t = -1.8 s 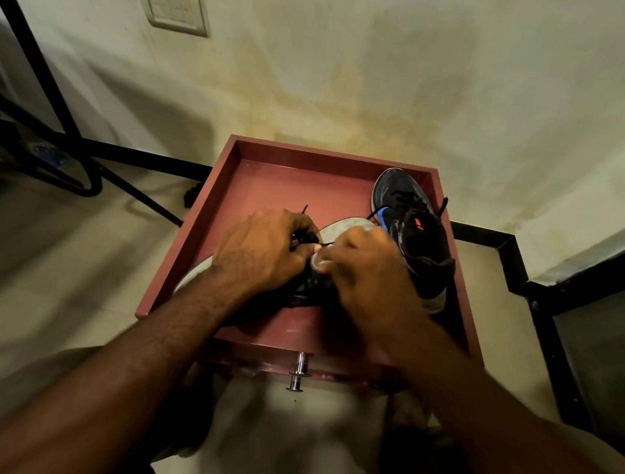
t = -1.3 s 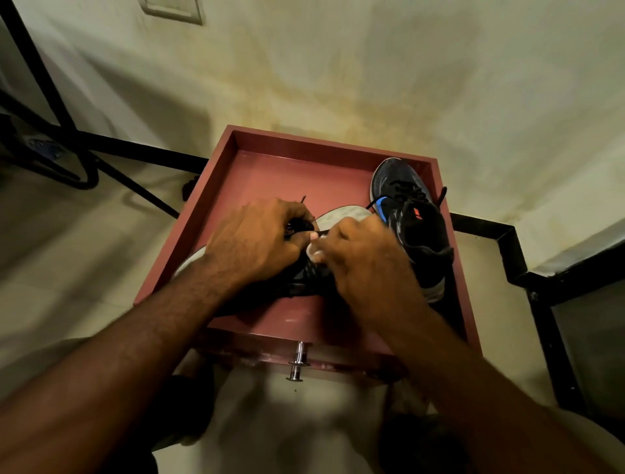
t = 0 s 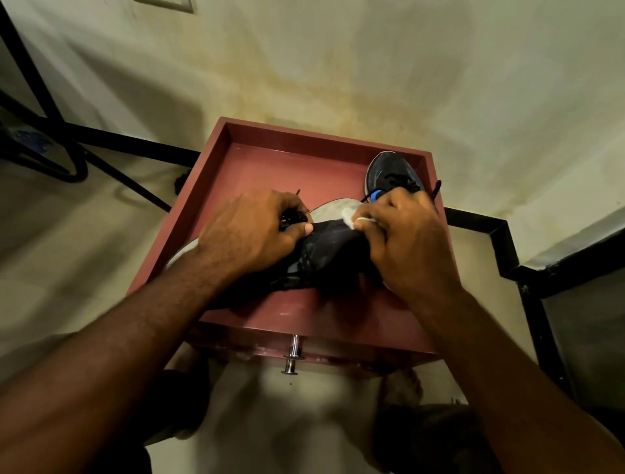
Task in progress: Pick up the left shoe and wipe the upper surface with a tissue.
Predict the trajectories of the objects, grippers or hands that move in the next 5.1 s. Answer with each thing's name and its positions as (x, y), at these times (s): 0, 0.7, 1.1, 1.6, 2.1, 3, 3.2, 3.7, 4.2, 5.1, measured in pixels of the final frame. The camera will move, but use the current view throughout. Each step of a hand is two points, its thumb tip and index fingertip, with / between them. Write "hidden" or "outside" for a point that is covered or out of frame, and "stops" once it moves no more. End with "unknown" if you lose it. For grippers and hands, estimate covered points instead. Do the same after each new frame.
crumpled white tissue: (353, 218) (329, 229) (358, 216) (414, 191) (342, 214) (342, 226) (330, 233) (341, 221) (323, 232) (380, 193)
left hand: (310, 220)/(308, 216) (310, 219)/(307, 214) (311, 222)/(306, 216) (299, 225)/(289, 216) (300, 241)/(281, 226) (299, 235)/(278, 222) (300, 233)/(277, 221) (305, 237)/(281, 225) (306, 241)/(284, 230) (286, 225)/(277, 223)
right hand: (367, 218)/(364, 214) (344, 228)/(342, 228) (374, 219)/(372, 214) (423, 192)/(419, 187) (348, 249)/(343, 204) (351, 240)/(341, 231) (336, 249)/(329, 242) (347, 237)/(335, 229) (335, 244)/(320, 237) (395, 192)/(393, 180)

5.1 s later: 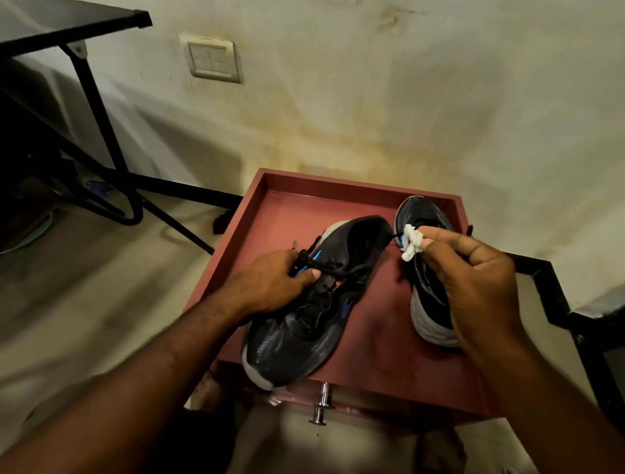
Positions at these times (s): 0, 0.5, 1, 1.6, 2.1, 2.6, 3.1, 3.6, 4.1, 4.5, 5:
black sneaker with blue swoosh: (314, 301) (307, 297) (308, 297) (306, 297) (304, 293) (307, 299) (308, 294) (311, 297) (314, 295) (314, 291) (309, 290)
crumpled white tissue: (411, 241) (391, 255) (327, 311) (289, 362) (317, 307) (286, 369) (321, 313) (305, 349) (316, 328) (389, 261) (340, 307)
left hand: (319, 269)/(309, 266) (288, 239)/(284, 217) (334, 278)/(320, 255) (330, 274)/(308, 269) (328, 272)/(310, 269) (332, 275)/(310, 268) (334, 275)/(313, 266) (337, 274)/(315, 270) (339, 273)/(314, 269) (332, 269)/(322, 251) (329, 277)/(302, 256)
right hand: (426, 241)/(424, 229) (395, 259)/(400, 243) (334, 313)/(325, 306) (290, 361)/(289, 343) (317, 303)/(321, 289) (282, 365)/(290, 352) (320, 310)/(323, 300) (307, 344)/(309, 331) (316, 325)/(320, 311) (392, 262)/(407, 250) (337, 318)/(327, 297)

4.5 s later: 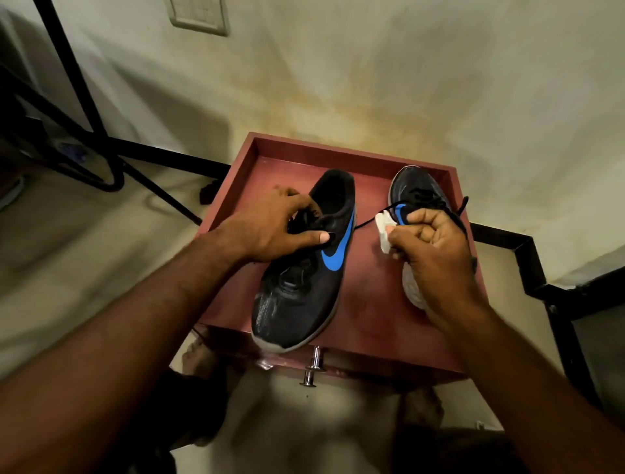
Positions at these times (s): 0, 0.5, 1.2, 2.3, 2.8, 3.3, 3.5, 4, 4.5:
crumpled white tissue: (385, 230) (335, 275) (340, 255) hidden hidden hidden (320, 310) (325, 304) (327, 292)
left hand: (327, 237)/(315, 220) (324, 245)/(295, 225) (318, 272)/(308, 191) unknown
right hand: (388, 230)/(403, 219) (331, 285)/(321, 265) (345, 262)/(334, 249) unknown

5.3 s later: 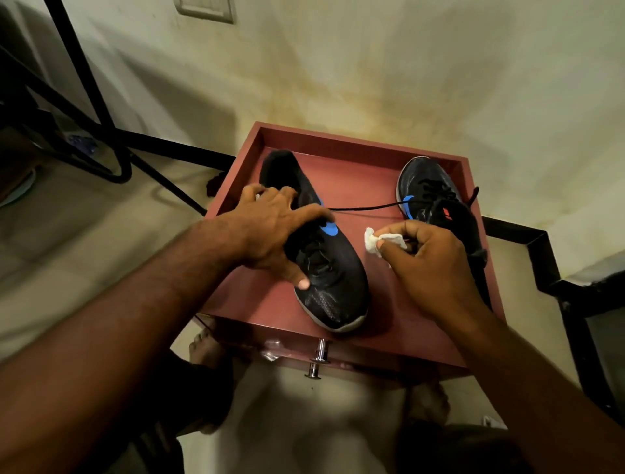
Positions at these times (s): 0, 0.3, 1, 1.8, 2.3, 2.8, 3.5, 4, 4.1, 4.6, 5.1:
crumpled white tissue: (380, 241) (383, 238) (390, 248) (380, 269) (384, 270) (384, 293) (355, 287) (338, 286) (339, 286) (357, 278) (368, 309)
left hand: (314, 282)/(329, 212) (318, 277)/(325, 203) (369, 257)/(351, 229) (352, 271)/(354, 236) (347, 270)/(359, 239) (349, 272)/(360, 241) (347, 269)/(357, 237) (342, 258)/(361, 234) (343, 259)/(360, 238) (349, 270)/(357, 244) (347, 272)/(356, 245)
right hand: (382, 240)/(377, 235) (385, 237)/(380, 232) (397, 245)/(390, 236) (376, 265)/(382, 260) (379, 271)/(388, 259) (382, 291)/(382, 275) (351, 290)/(359, 270) (338, 294)/(348, 274) (338, 292)/(346, 275) (358, 281)/(375, 265) (364, 308)/(366, 289)

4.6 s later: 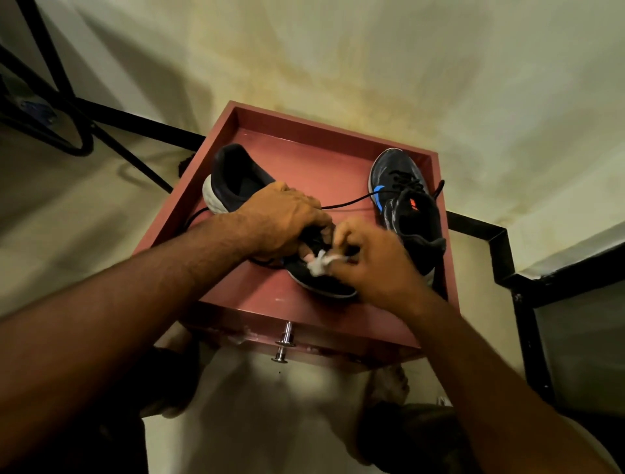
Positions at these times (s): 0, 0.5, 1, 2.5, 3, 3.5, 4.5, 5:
crumpled white tissue: (323, 262) (332, 293) (366, 290) (349, 280) (334, 272) (329, 268) (359, 225) (352, 221)
left hand: (317, 255)/(327, 230) (315, 257)/(325, 231) (316, 258)/(327, 232) (317, 259)/(330, 233) (318, 258)/(329, 233) (319, 260)/(330, 234) (287, 210)/(285, 175) (290, 207)/(275, 185)
right hand: (324, 265)/(341, 250) (329, 292)/(331, 273) (373, 289)/(362, 279) (340, 271)/(343, 270) (334, 268)/(339, 261) (333, 264)/(337, 261) (356, 226)/(358, 229) (350, 222)/(355, 223)

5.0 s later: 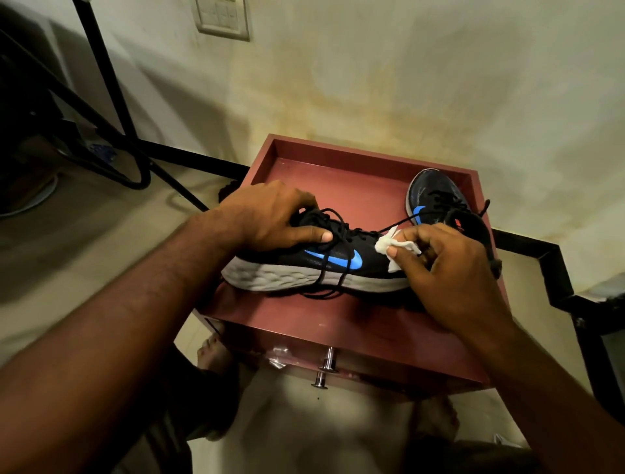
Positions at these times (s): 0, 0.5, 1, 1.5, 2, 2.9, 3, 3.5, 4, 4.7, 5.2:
black sneaker with blue swoosh: (327, 254) (324, 256) (328, 260) (327, 259) (333, 263) (327, 246) (327, 247) (331, 269) (306, 248) (315, 250) (316, 250)
crumpled white tissue: (394, 246) (362, 251) (319, 253) (310, 251) (362, 253) (385, 266) (369, 280) (423, 227) (378, 261) (369, 263) (340, 280)
left hand: (332, 233)/(315, 212) (333, 225)/(303, 228) (334, 218)/(315, 228) (333, 212)/(306, 227) (340, 216)/(315, 223) (340, 211)/(318, 201) (340, 220)/(320, 204) (318, 259)/(340, 241) (310, 253)/(335, 247) (320, 287)/(332, 259) (302, 292)/(331, 269)
right hand: (393, 247)/(398, 248) (370, 253)/(368, 250) (333, 260)/(323, 252) (324, 262)/(314, 253) (382, 263)/(374, 258) (392, 261)/(383, 259) (374, 274)/(365, 274) (429, 225)/(430, 215) (383, 260)/(380, 257) (375, 264)/(371, 258) (344, 279)/(337, 282)

